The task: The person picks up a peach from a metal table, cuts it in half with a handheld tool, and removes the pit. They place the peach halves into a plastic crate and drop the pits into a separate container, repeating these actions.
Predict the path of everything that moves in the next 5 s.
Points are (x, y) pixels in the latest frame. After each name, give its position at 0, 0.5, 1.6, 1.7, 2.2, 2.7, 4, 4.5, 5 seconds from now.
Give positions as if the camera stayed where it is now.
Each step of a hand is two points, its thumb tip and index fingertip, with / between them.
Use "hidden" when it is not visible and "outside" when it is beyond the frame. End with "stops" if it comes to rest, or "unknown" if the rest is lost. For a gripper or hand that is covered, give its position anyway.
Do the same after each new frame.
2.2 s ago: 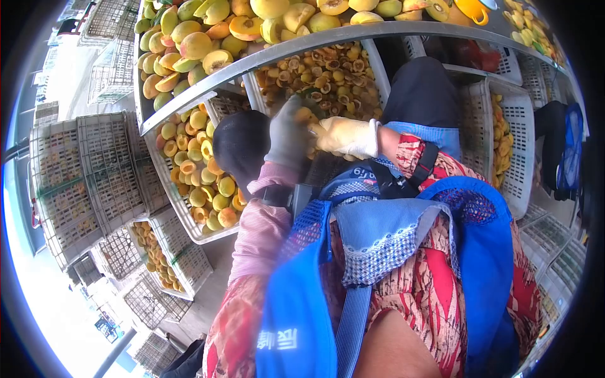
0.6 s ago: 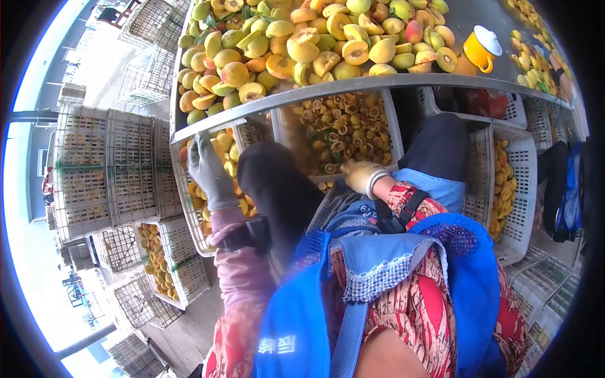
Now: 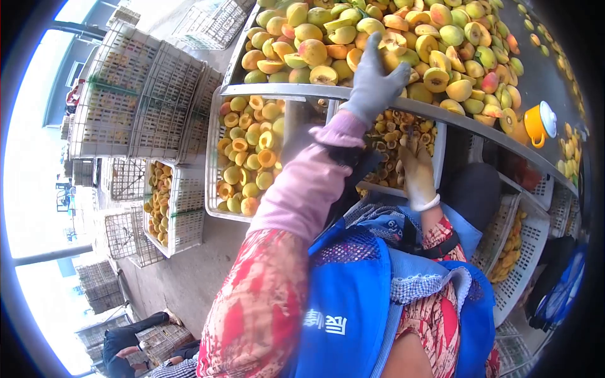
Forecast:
metal pitting tool: (411, 137) (366, 154) (371, 161) (369, 166) (371, 168) (370, 166) (381, 144) (393, 141) (397, 141)
yellow peach half: (391, 45) (351, 134) (366, 149) (364, 153) (372, 149) (371, 150) hidden hidden hidden
left hand: (403, 66)/(376, 42) (343, 124)/(353, 121) (359, 128)/(366, 127) (361, 130)/(368, 133) (370, 129)/(372, 133) (368, 128)/(377, 134) (352, 119)/(352, 123) (379, 121)/(384, 132) (386, 124)/(388, 130)
right hand: (400, 152)/(398, 150) (362, 175)/(372, 164) (363, 174)/(366, 169) (363, 179)/(366, 174) (364, 175)/(365, 182) (363, 175)/(363, 179) (380, 162)/(388, 153) (390, 144)/(397, 137) (398, 153)/(401, 140)

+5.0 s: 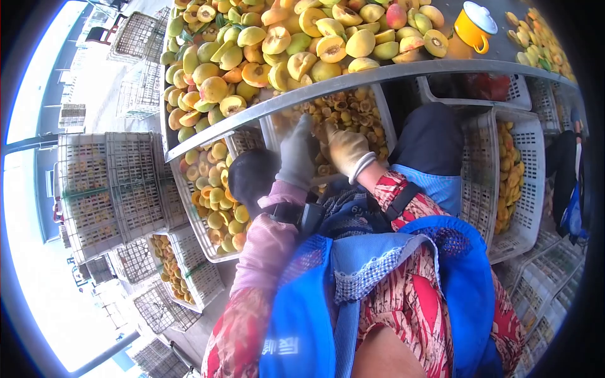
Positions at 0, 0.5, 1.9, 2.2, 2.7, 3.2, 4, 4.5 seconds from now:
metal pitting tool: (326, 128) (326, 130) (303, 154) (305, 156) (303, 155) (304, 154) (315, 132) (299, 158)
yellow-green peach half: (279, 77) (279, 77) (293, 148) (295, 150) (294, 148) (295, 146) (303, 148) (292, 155)
left hand: (304, 119)/(312, 122) (307, 128)/(312, 129) (273, 143)/(290, 132) (288, 142)/(292, 136) (281, 141)/(292, 136) (287, 140)/(288, 134) (300, 147)/(298, 134) (266, 148)/(285, 138)
right hand: (331, 138)/(330, 124) (329, 143)/(332, 133) (305, 172)/(316, 161) (306, 173)/(317, 162) (305, 171)/(313, 161) (309, 170)/(311, 159) (306, 143)/(301, 146) (304, 174)/(312, 162)

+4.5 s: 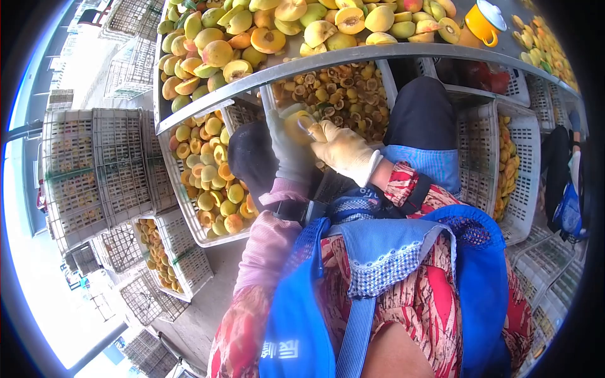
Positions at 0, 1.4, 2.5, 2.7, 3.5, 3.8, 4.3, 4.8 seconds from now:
metal pitting tool: (309, 129) (313, 133) (319, 139) (319, 143) (346, 152) (339, 152) (332, 133) (347, 93)
yellow-green peach half: (300, 127) (305, 122) (316, 123) (318, 124) (302, 116) (204, 168) hidden hidden
red-blushed peach half: (217, 53) (217, 53) (217, 53) (217, 53) (217, 53) (217, 53) (201, 49) (320, 98)
left hand: (273, 116)/(292, 108) (289, 108)/(306, 106) (302, 101)/(320, 109) (302, 101)/(323, 110) (268, 103)/(291, 96) (189, 171)/(189, 165) (228, 48)/(200, 52) (316, 116)/(310, 77)
right hand: (315, 144)/(322, 134) (316, 150)/(317, 153) (319, 153)/(328, 160) (321, 157)/(326, 161) (347, 144)/(344, 135) (345, 146)/(346, 138) (330, 144)/(333, 135) (334, 92)/(326, 100)

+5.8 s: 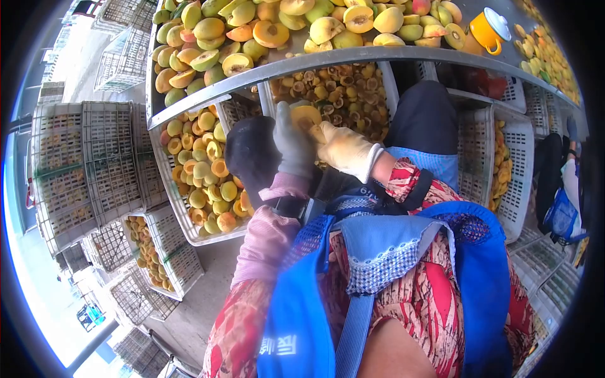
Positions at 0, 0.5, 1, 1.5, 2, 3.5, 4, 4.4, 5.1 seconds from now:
metal pitting tool: (315, 130) (316, 134) (323, 137) (333, 141) (352, 137) (328, 83) (319, 86) (316, 122) (313, 120)
red-blushed peach half: (304, 119) (306, 121) (316, 122) (328, 126) (350, 119) hidden hidden hidden hidden
yellow peach half with pit: (237, 64) (237, 64) (237, 64) (237, 64) (237, 64) (244, 57) (278, 67) (290, 114) (301, 113)
left hand: (297, 113)/(293, 101) (278, 109)/(302, 106) (302, 105)/(315, 108) (320, 105)/(331, 112) (356, 99)/(359, 108) (234, 51)/(237, 45) (274, 62)/(272, 56) (266, 100)/(288, 93) (267, 103)/(294, 97)
right hand: (317, 147)/(319, 134) (319, 151)/(314, 135) (319, 143)/(329, 155) (335, 149)/(347, 159) (355, 136)/(369, 151) (321, 99)/(321, 100) (315, 107)/(317, 97) (313, 139)/(323, 125) (312, 137)/(324, 128)

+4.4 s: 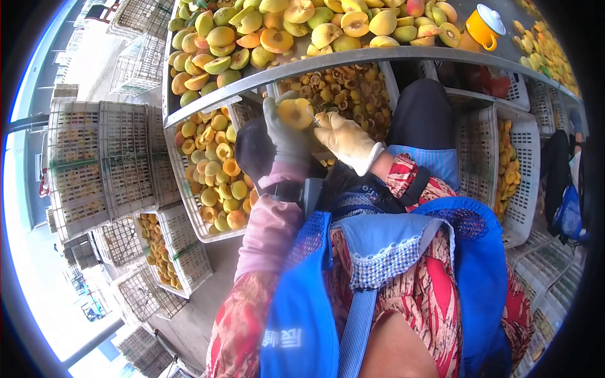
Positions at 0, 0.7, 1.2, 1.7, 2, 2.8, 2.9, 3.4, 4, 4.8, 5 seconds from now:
metal pitting tool: (319, 121) (316, 119) (323, 128) (323, 132) (323, 129) (320, 120) (342, 103) (352, 142) (348, 148) (342, 99) (351, 100)
yellow peach half with pit: (295, 113) (305, 113) (311, 119) (315, 115) (317, 113) (311, 115) (307, 116) hidden hidden hidden hidden
left hand: (272, 100)/(292, 95) (273, 103)/(299, 98) (284, 100)/(308, 105) (302, 100)/(307, 97) (297, 92)/(318, 95) (303, 104)/(295, 96) (289, 98)/(290, 90) (199, 178)/(200, 176) (218, 71)/(214, 68) (332, 83)/(333, 84) (305, 71)/(293, 64)
right hand: (316, 136)/(325, 124) (314, 134)/(326, 126) (325, 146)/(329, 137) (320, 138)/(324, 148) (320, 139)/(324, 150) (329, 130)/(336, 121) (339, 125)/(344, 118) (354, 148)/(356, 138) (347, 151)/(349, 142) (343, 114)/(340, 95) (350, 116)/(352, 104)

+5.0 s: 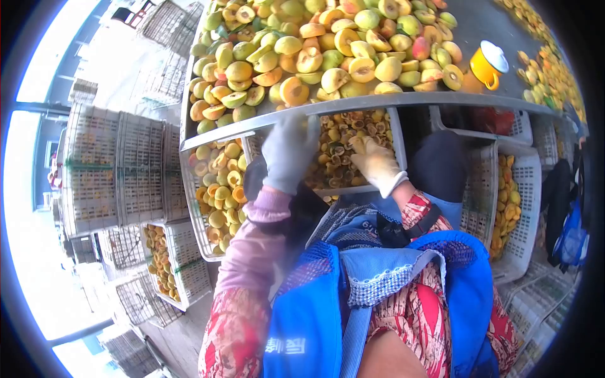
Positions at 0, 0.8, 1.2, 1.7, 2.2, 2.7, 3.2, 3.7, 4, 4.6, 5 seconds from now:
metal pitting tool: (354, 144) (322, 135) (322, 159) (319, 156) (324, 169) (321, 173) (326, 164) (340, 158) (326, 161) (318, 155) (331, 138)
orange peach half: (294, 91) (310, 156) (310, 156) (312, 151) (320, 157) (320, 157) (327, 146) hidden hidden hidden hidden
pale yellow peach half: (288, 45) (288, 45) (288, 45) (288, 45) (288, 45) (288, 45) (288, 45) (288, 45) (288, 45) (299, 143) (315, 150)
left hand: (312, 118)/(302, 109) (286, 139)/(300, 133) (300, 146)/(305, 139) (298, 142)/(305, 136) (312, 144)/(316, 139) (312, 151)/(312, 138) (306, 127)/(325, 130) (222, 132)/(218, 128) (282, 63)/(278, 34) (302, 139)/(299, 131) (316, 146)/(317, 134)
right hand: (352, 159)/(355, 147) (317, 146)/(319, 135) (320, 178)/(329, 163) (313, 165)/(321, 163) (320, 172)/(325, 186) (322, 171)/(324, 189) (337, 157)/(335, 180) (336, 167)/(338, 171) (327, 171)/(334, 170) (320, 162)/(320, 172) (325, 144)/(331, 140)

